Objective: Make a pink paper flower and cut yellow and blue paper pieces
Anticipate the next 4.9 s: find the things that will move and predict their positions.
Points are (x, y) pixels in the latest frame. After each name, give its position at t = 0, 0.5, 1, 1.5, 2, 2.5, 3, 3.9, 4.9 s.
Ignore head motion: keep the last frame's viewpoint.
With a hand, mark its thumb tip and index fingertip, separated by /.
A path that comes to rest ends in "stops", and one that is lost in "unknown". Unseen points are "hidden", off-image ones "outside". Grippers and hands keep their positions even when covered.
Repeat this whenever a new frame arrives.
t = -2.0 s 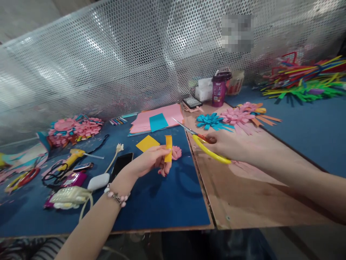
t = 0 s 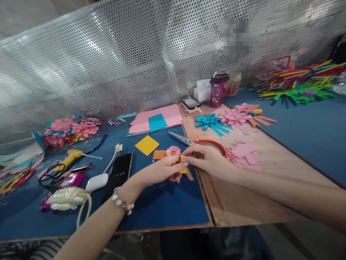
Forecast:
small yellow paper strips: (183, 165) (183, 161) (181, 152) (182, 152) (183, 154) (170, 142) (162, 135) (155, 132) (154, 132)
left hand: (189, 163)/(189, 170) (189, 160)/(190, 166) (185, 155)/(183, 156) (183, 155)/(181, 155) (183, 154)/(181, 156) (170, 144)/(167, 148) (162, 138)/(161, 139) (153, 134)/(155, 135) (154, 134)/(156, 135)
right hand: (183, 159)/(182, 158) (184, 156)/(185, 157) (186, 151)/(188, 151) (187, 152)/(188, 152) (187, 152)/(189, 154) (197, 154)/(203, 148) (196, 142)/(204, 145) (199, 155)/(199, 140) (199, 151)/(202, 137)

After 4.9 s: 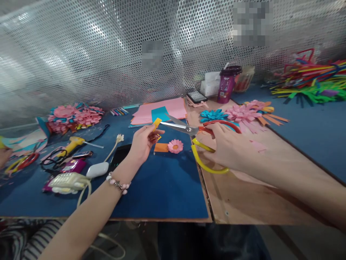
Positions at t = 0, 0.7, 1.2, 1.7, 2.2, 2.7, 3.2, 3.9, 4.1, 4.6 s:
small yellow paper strips: (157, 123) (155, 123) (156, 124) (161, 126) (160, 126) (164, 127) (173, 133) (169, 131) (165, 128) (181, 148)
left hand: (156, 126)/(158, 126) (156, 125)/(157, 126) (157, 126)/(159, 127) (163, 129)/(161, 133) (162, 130)/(160, 133) (164, 131)/(163, 134) (175, 139)/(168, 140) (168, 132)/(167, 137) (164, 131)/(164, 134) (176, 146)/(178, 148)
right hand: (203, 146)/(207, 132) (203, 145)/(205, 137) (204, 145)/(206, 137) (203, 147)/(206, 135) (205, 146)/(206, 137) (206, 141)/(206, 132) (208, 138)/(208, 139) (195, 146)/(195, 149) (196, 146)/(193, 149) (204, 149)/(189, 148)

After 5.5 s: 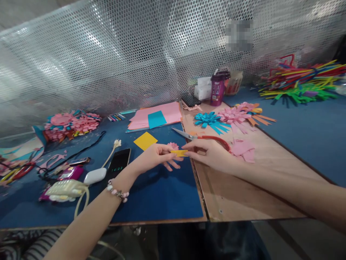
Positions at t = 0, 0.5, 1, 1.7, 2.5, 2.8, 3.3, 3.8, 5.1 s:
small yellow paper strips: (180, 153) (180, 153) (181, 155) (177, 146) (177, 145) (177, 144) (177, 144) (177, 145) (173, 142)
left hand: (178, 156)/(183, 156) (178, 156)/(183, 156) (176, 154)/(179, 152) (177, 147)/(176, 149) (179, 146)/(177, 148) (179, 146)/(177, 148) (178, 145)/(178, 149) (178, 145)/(179, 149) (175, 144)/(175, 146)
right hand: (187, 152)/(183, 149) (186, 152)/(183, 152) (187, 154)/(181, 153) (183, 149)/(184, 152) (182, 149)/(184, 150) (182, 148)/(184, 149) (182, 149)/(183, 150) (182, 149)/(184, 150) (191, 142)/(196, 147)

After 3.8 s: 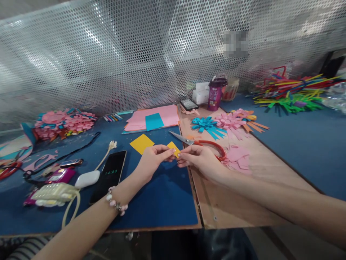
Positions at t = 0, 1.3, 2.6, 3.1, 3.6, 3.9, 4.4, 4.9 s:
scissors with red and yellow handles: (196, 144) (194, 146) (191, 138) (193, 135) (199, 148) (203, 156) stops
small yellow paper strips: (174, 149) (171, 147) (158, 149) (156, 144) (156, 136) (157, 136) (158, 136) (160, 138)
left hand: (176, 150)/(175, 154) (172, 149)/(172, 151) (159, 151)/(158, 151) (156, 146)/(155, 146) (156, 137)/(154, 141) (158, 138)/(155, 142) stops
right hand: (179, 154)/(181, 155) (188, 147)/(192, 152) (199, 147)/(192, 140) (195, 143)/(195, 148) unknown

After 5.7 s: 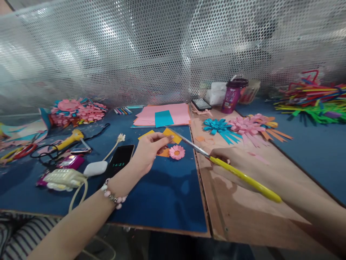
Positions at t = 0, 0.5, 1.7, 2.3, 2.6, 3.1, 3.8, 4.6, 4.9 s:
scissors with red and yellow handles: (217, 161) (217, 161) (217, 163) (255, 179) (290, 189) (319, 201) (325, 201) (212, 141) (187, 133)
small yellow paper strips: (172, 136) (173, 137) (173, 138) (198, 151) (216, 155) (231, 162) (237, 162) (163, 177) (143, 166)
left hand: (173, 137)/(168, 142) (173, 138)/(169, 142) (173, 140)/(171, 144) (198, 153)/(196, 154) (219, 159)/(219, 157) (238, 165)/(234, 163) (240, 168)/(245, 166) (168, 176)/(160, 177) (147, 166)/(141, 166)
right hand: (217, 164)/(218, 169) (221, 165)/(223, 170) (213, 165)/(217, 171) (247, 178)/(256, 187) (273, 186)/(282, 197) (308, 197)/(313, 207) (307, 199)/(323, 210) (207, 141)/(217, 145) (184, 136)/(193, 134)

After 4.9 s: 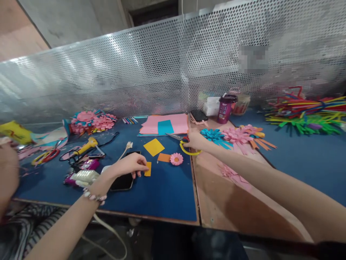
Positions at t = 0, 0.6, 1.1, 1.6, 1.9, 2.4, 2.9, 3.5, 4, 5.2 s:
yellow rectangular paper sheet: (154, 147) (155, 147) (157, 145) (155, 135) (157, 137) (157, 136) (159, 139) (159, 134) (159, 136) (157, 134)
left hand: (151, 169)/(147, 169) (154, 152)/(151, 149) (159, 154)/(154, 138) (155, 135)/(151, 132) (156, 137)/(156, 136) (155, 139)/(156, 135) (155, 141)/(157, 135) (156, 138)/(156, 135) stops
right hand: (183, 144)/(191, 143) (172, 143)/(175, 143) (156, 139)/(158, 141) (160, 133)/(160, 133) (162, 135)/(162, 136) (164, 133)/(163, 135) (165, 128)/(163, 130) (165, 133)/(164, 133) (168, 125)/(164, 131) (164, 142)/(160, 136)

